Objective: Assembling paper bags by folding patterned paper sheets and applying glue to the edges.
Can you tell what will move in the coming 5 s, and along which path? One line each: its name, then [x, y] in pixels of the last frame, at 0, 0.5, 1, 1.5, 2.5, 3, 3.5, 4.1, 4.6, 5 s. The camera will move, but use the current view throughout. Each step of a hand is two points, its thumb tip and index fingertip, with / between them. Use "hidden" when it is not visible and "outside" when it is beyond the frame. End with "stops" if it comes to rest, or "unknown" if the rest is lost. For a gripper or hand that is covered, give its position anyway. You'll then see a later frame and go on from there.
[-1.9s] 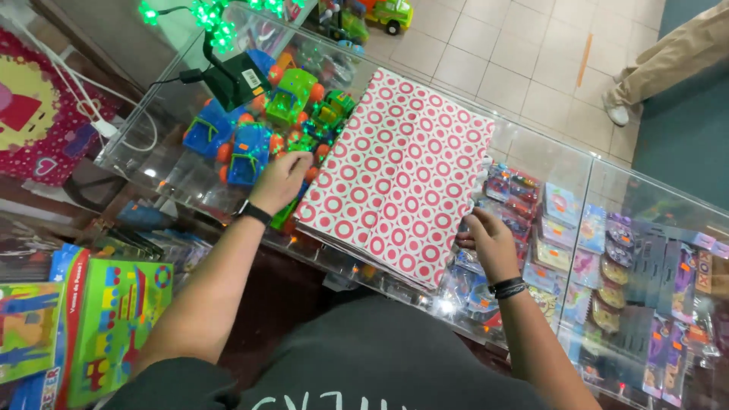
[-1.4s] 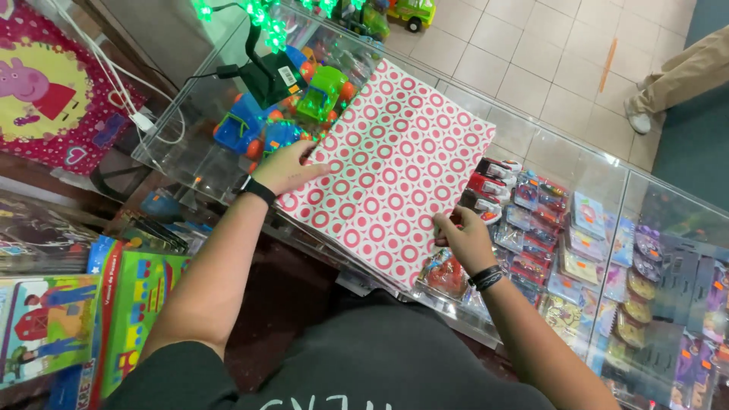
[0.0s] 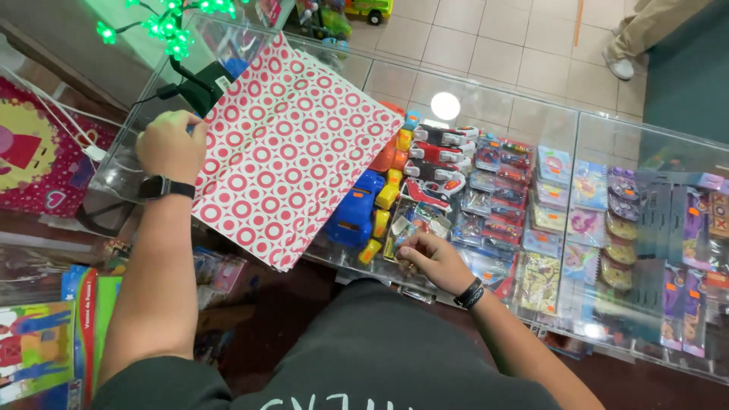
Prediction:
red-circle patterned paper bag sheet: [290, 148] [464, 143] [592, 235] [556, 225] [624, 229] [618, 228] [603, 232] [608, 232] [611, 228] [610, 226]
left hand: [203, 127]/[198, 126] [480, 202]/[480, 197] [560, 317]/[552, 300] [602, 285]/[617, 250] [713, 278]/[725, 249] [713, 240]/[718, 211] [700, 250]/[700, 189] [701, 249]/[707, 182] [705, 246]/[704, 189] [707, 245]/[708, 179]
right hand: [403, 249]/[400, 249] [524, 265]/[516, 265] [619, 311]/[632, 296] [610, 325]/[612, 315] outside outside outside outside outside outside

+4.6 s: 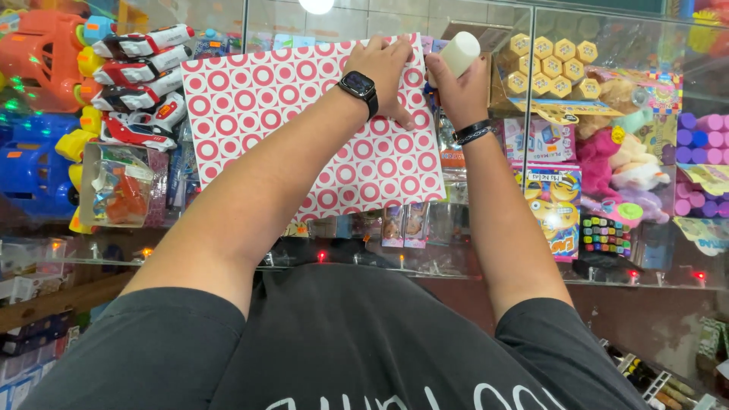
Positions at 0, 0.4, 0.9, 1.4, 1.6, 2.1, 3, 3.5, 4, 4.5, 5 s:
red-circle patterned paper bag sheet: [316, 129] [313, 127] [310, 126] [312, 128] [310, 130] [302, 162] [284, 277] [282, 262] [295, 243] [295, 236] [268, 235]
white glue bottle with blue tip: [454, 59] [462, 95] [470, 144] [508, 171] [534, 166] [546, 167] stops
left hand: [414, 129]/[408, 57] [415, 128]/[408, 43] [416, 126]/[408, 56] [413, 125]/[411, 57] [413, 125]/[408, 58] [332, 106]/[333, 45] [237, 302]/[221, 258] [193, 243]/[156, 192] [211, 217]/[212, 186] [206, 198]/[212, 180] [193, 191]/[202, 185]
right hand: [428, 56]/[438, 66] [436, 93]/[439, 98] [445, 143]/[449, 148] [504, 155]/[491, 175] [521, 162]/[526, 183] [339, 299]/[344, 315] [354, 296]/[357, 299] [355, 271]/[366, 280] [381, 228]/[394, 220] [377, 214]/[378, 182] [309, 219]/[304, 177]

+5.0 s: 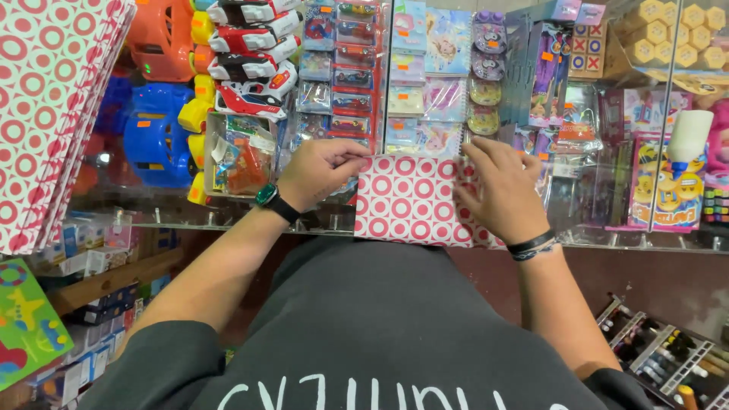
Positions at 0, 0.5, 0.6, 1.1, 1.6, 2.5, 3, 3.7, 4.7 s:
left hand: [363, 159]/[371, 153] [360, 163]/[364, 163] [358, 161]/[360, 161] [359, 163]/[358, 162] [363, 175]/[370, 169] [385, 174]/[390, 169] [409, 168]/[411, 166] [409, 165]/[420, 174] [395, 167]/[419, 172]
right hand: [459, 189]/[464, 146] [437, 179]/[432, 151] [436, 174]/[430, 152] [431, 176]/[424, 164] [431, 177]/[423, 162] [433, 181]/[426, 167] [438, 189]/[438, 166] [454, 188]/[457, 166] [465, 188]/[477, 166]

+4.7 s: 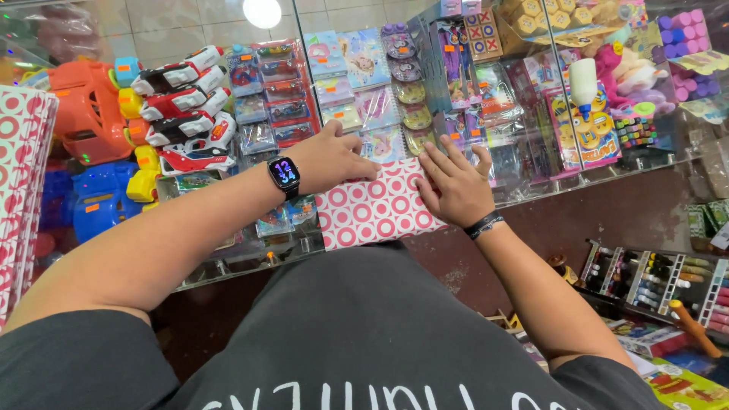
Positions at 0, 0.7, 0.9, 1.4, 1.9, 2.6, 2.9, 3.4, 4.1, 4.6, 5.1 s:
red-circle patterned paper bag sheet: [390, 205] [390, 202] [392, 203] [394, 203] [390, 209] [397, 209] [395, 171] [467, 12] [353, 100] [356, 96] [359, 94]
left hand: [348, 179]/[372, 177] [332, 180]/[329, 181] [318, 182]/[320, 183] [309, 183]/[315, 182] [359, 184]/[357, 163] [379, 162]/[377, 162] [361, 48]/[356, 47] [391, 105]/[404, 80] [353, 204]/[365, 189] [369, 196]/[374, 183] [379, 185]/[376, 188]
right hand: [415, 178]/[420, 156] [443, 162]/[443, 152] [450, 162]/[450, 152] [453, 162]/[455, 143] [430, 171]/[435, 145] [417, 153]/[417, 151] [432, 45]/[430, 37] [544, 72]/[551, 48] [398, 197]/[389, 186] [395, 200]/[389, 187] [393, 194]/[395, 192]

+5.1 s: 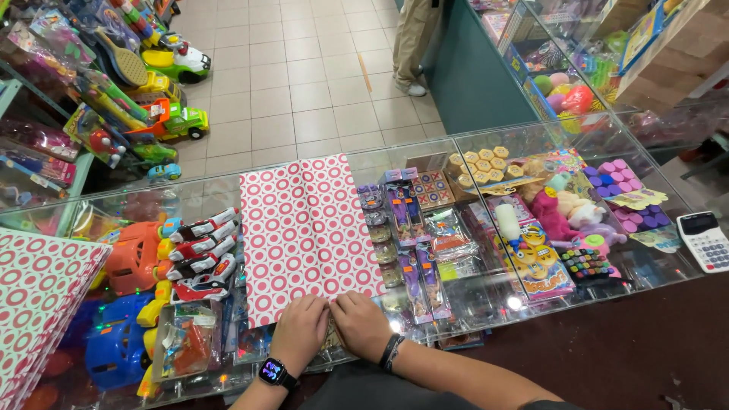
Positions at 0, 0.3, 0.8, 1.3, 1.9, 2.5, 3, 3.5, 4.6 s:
left hand: [327, 310]/[325, 313] [325, 318]/[327, 308] [325, 321]/[329, 304] [325, 326]/[322, 306] [276, 334]/[277, 321] [257, 338]/[260, 327] [254, 343]/[258, 330] [251, 344]/[256, 330] [270, 324]/[257, 310]
right hand: [330, 317]/[336, 316] [331, 319]/[334, 316] [335, 315]/[334, 319] [358, 311]/[348, 304] [379, 305]/[372, 300] [381, 303]/[374, 298] [384, 302]/[378, 296] [388, 302]/[382, 293] [412, 288]/[411, 275]

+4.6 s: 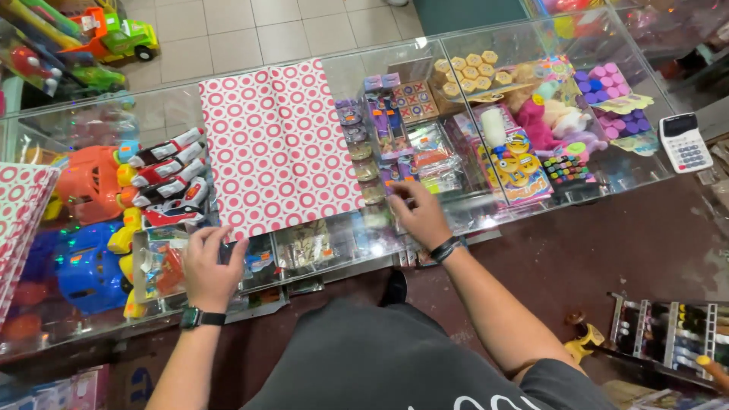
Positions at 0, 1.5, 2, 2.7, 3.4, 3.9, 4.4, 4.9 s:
red-circle patterned paper bag sheet: [279, 148] [509, 79] [503, 88] stops
white glue bottle with blue tip: [493, 129] [604, 142] [477, 144] [315, 171] [309, 164] [323, 169] [335, 175] [336, 195]
left hand: [246, 241]/[230, 228] [532, 147]/[515, 113] [413, 191]/[400, 172] [31, 226]/[7, 224] [15, 225]/[6, 217] outside outside [94, 92]/[113, 100]
right hand: [390, 197]/[389, 185] [630, 131]/[590, 136] [479, 132]/[475, 151] [303, 165]/[311, 178] [292, 155]/[306, 166] [312, 161]/[317, 171] [329, 165]/[327, 175] [328, 187]/[326, 198]

